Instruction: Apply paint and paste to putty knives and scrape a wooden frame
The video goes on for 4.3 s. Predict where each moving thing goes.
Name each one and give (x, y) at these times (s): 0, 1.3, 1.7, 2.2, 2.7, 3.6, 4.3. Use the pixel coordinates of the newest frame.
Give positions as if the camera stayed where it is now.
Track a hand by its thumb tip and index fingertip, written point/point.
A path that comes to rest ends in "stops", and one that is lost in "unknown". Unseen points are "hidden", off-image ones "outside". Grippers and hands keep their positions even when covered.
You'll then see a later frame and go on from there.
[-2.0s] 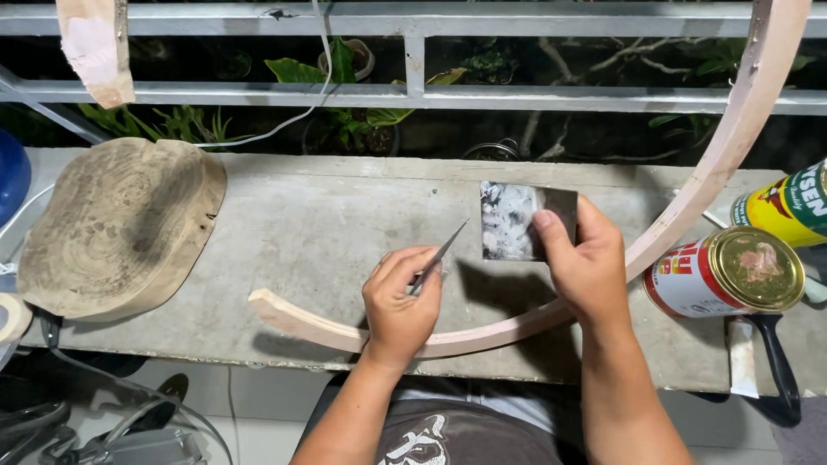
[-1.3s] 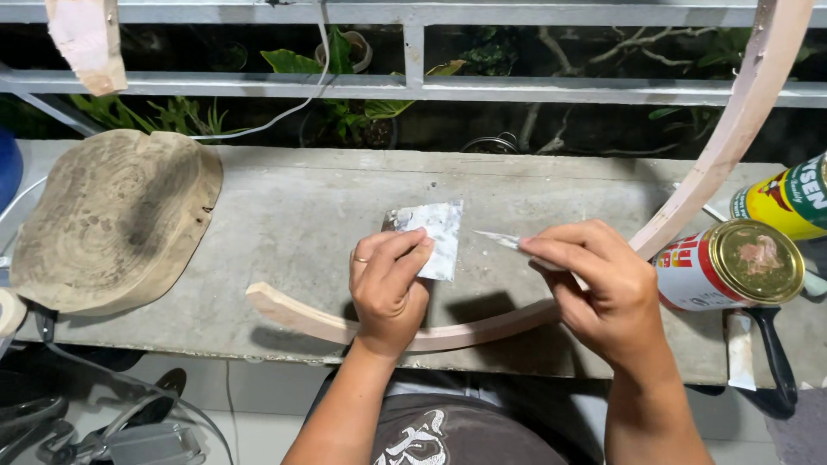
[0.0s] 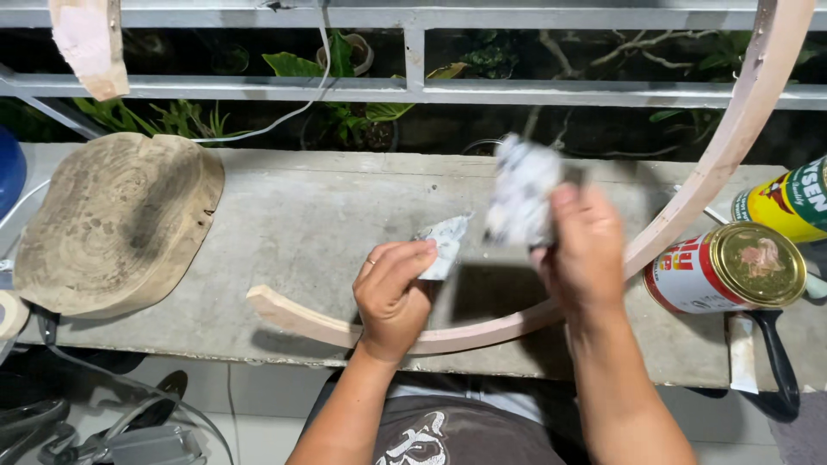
paste-stained metal putty knife: (442, 245) (427, 248) (416, 236) (442, 250) (426, 237) (396, 244) (377, 239)
paste-stained metal putty knife: (527, 194) (523, 193) (546, 236) (536, 174) (520, 259) (483, 242) (461, 179)
left hand: (420, 259)/(436, 256) (415, 258)/(434, 269) (413, 244)/(408, 251) (427, 263)/(443, 273) (411, 245)/(419, 260) (386, 244)/(380, 252) (362, 245)/(360, 251)
right hand: (539, 191)/(538, 203) (544, 202)/(535, 198) (553, 220)/(555, 212) (556, 187)/(546, 180) (532, 232)/(523, 218) (489, 227)/(483, 221) (476, 195)/(468, 179)

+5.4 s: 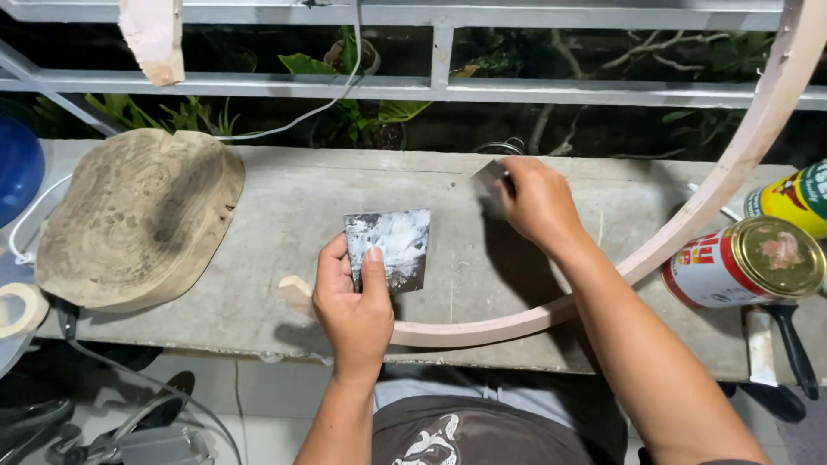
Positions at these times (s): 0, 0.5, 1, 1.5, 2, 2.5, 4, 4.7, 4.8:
paste-stained metal putty knife: (389, 249) (414, 259) (449, 251) (463, 266) (519, 288) (529, 309) outside outside outside
paste-stained metal putty knife: (491, 180) (496, 169) (570, 238) (508, 223) (523, 234) (532, 255) (672, 451) outside outside
curved wooden ring frame: (659, 248) (659, 248) (659, 248) (659, 248) (659, 248) (659, 248) (637, 367) (398, 460) (372, 453)
left hand: (371, 248)/(361, 230) (389, 259)/(370, 223) (426, 252)/(420, 234) (440, 254)/(438, 232) (490, 275)/(495, 265) (502, 289)/(505, 280) outside/(605, 464) outside outside
right hand: (498, 188)/(495, 170) (501, 166)/(503, 149) (562, 204)/(568, 182) (552, 197)/(556, 184) (549, 271)/(566, 256) (762, 235)/(776, 214) (700, 306)/(676, 303) (578, 408)/(552, 393) (566, 412)/(538, 393)

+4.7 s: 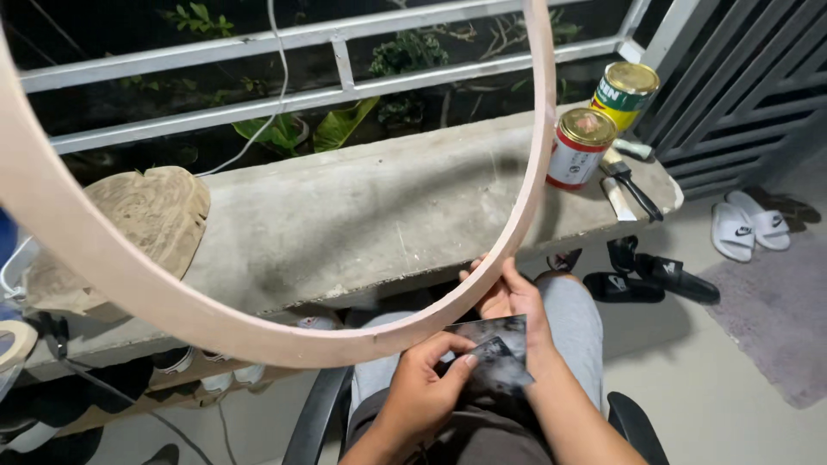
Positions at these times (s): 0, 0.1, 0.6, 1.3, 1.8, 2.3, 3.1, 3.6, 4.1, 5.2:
paste-stained metal putty knife: (491, 371) (480, 366) (408, 316) (405, 286) (388, 265) (365, 257) (355, 257) (357, 275) stops
paste-stained metal putty knife: (498, 331) (482, 323) (397, 284) (393, 254) (376, 233) (348, 227) (341, 229) (352, 249) (362, 258) (352, 255)
curved wooden ring frame: (388, 338) (365, 334) (356, 291) (431, 249) (425, 229) (407, 229) (526, 122) stops
left hand: (475, 360)/(477, 351) (460, 353)/(465, 346) (383, 315)/(385, 307) (381, 276)/(382, 270) (366, 258)/(364, 251) (341, 250)/(338, 242) (335, 255)/(331, 248) (339, 268)/(337, 261) (343, 274)/(342, 270) (340, 273)/(340, 272)
right hand: (508, 258)/(488, 257) (499, 260)/(478, 258) (447, 286)/(437, 276) (422, 252)/(416, 239) (401, 237)/(398, 226) (366, 242)/(367, 233) (399, 256)/(392, 255) (474, 229)/(468, 222) (429, 238)/(418, 226) (374, 242)/(362, 239)

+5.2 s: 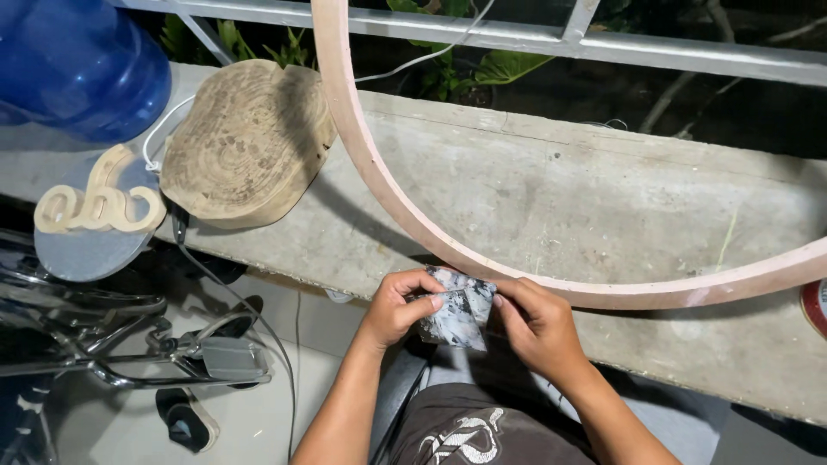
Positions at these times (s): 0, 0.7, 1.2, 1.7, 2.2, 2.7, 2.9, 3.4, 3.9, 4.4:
paste-stained metal putty knife: (454, 319) (627, 362) (777, 418) (802, 390) (793, 393) (790, 393) stops
paste-stained metal putty knife: (464, 284) (651, 309) (820, 366) outside outside outside outside outside stops
gold lid of the red-and-white can: (824, 297) (824, 297) (824, 297) outside outside outside outside outside outside outside
left hand: (441, 301)/(441, 297) (610, 335)/(613, 325) (768, 382)/(769, 377) (794, 361)/(799, 355) (783, 360)/(785, 355) (780, 359)/(785, 354) (779, 358)/(783, 351) (778, 355)/(780, 350) (778, 357)/(781, 352) (774, 361)/(777, 348)
right hand: (497, 298)/(484, 286) (696, 339)/(674, 318) outside outside outside outside outside outside outside outside

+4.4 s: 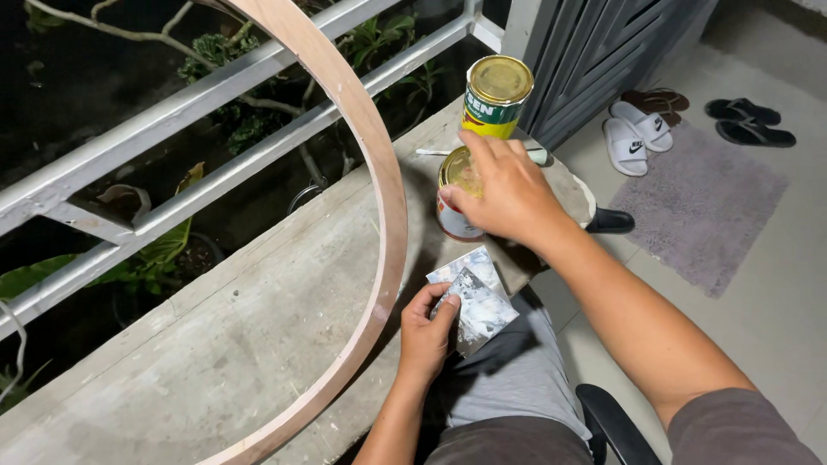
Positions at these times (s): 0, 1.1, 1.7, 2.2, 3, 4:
paste-stained metal putty knife: (468, 265) (468, 267) (467, 266) (467, 266) (465, 262) (447, 267)
gold lid of the red-and-white can: (465, 173) (464, 171) (596, 159) (597, 193) (580, 202) (580, 202)
screwdriver with pale green handle: (532, 155) (532, 155) (532, 155) (532, 155) (513, 150) (578, 145)
right hand: (454, 189)/(459, 132) (453, 190)/(447, 154) (636, 131)/(572, 139) (628, 152)/(593, 176) (536, 160)/(530, 142) (610, 124)/(631, 97)

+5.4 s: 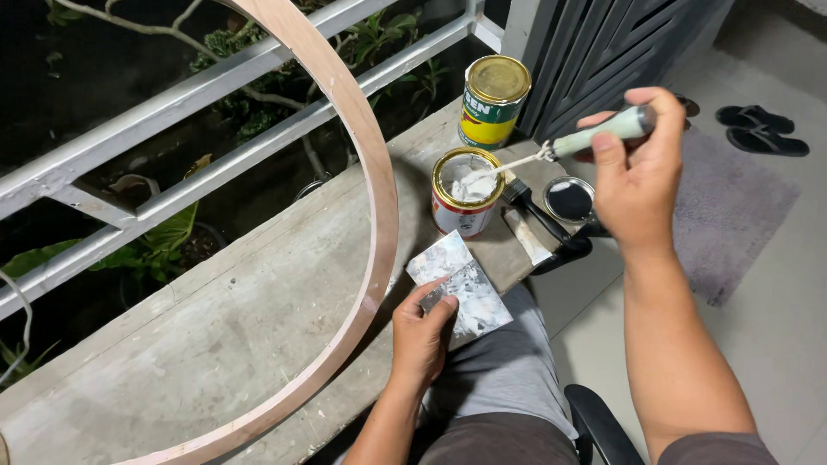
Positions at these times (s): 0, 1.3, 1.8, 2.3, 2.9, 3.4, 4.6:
screwdriver with pale green handle: (566, 146) (580, 226) (597, 262) (588, 264) (602, 258) (631, 225) (581, 163)
left hand: (452, 296)/(447, 279) (441, 280)/(440, 279) (443, 284)/(439, 283) (444, 283)/(438, 285) (451, 286)/(445, 287) stops
right hand: (599, 131)/(624, 101) (625, 201)/(631, 183) (631, 264)/(624, 243) (620, 279)/(619, 258) (647, 251)/(611, 243) (662, 226)/(641, 205) (609, 172)/(602, 144)

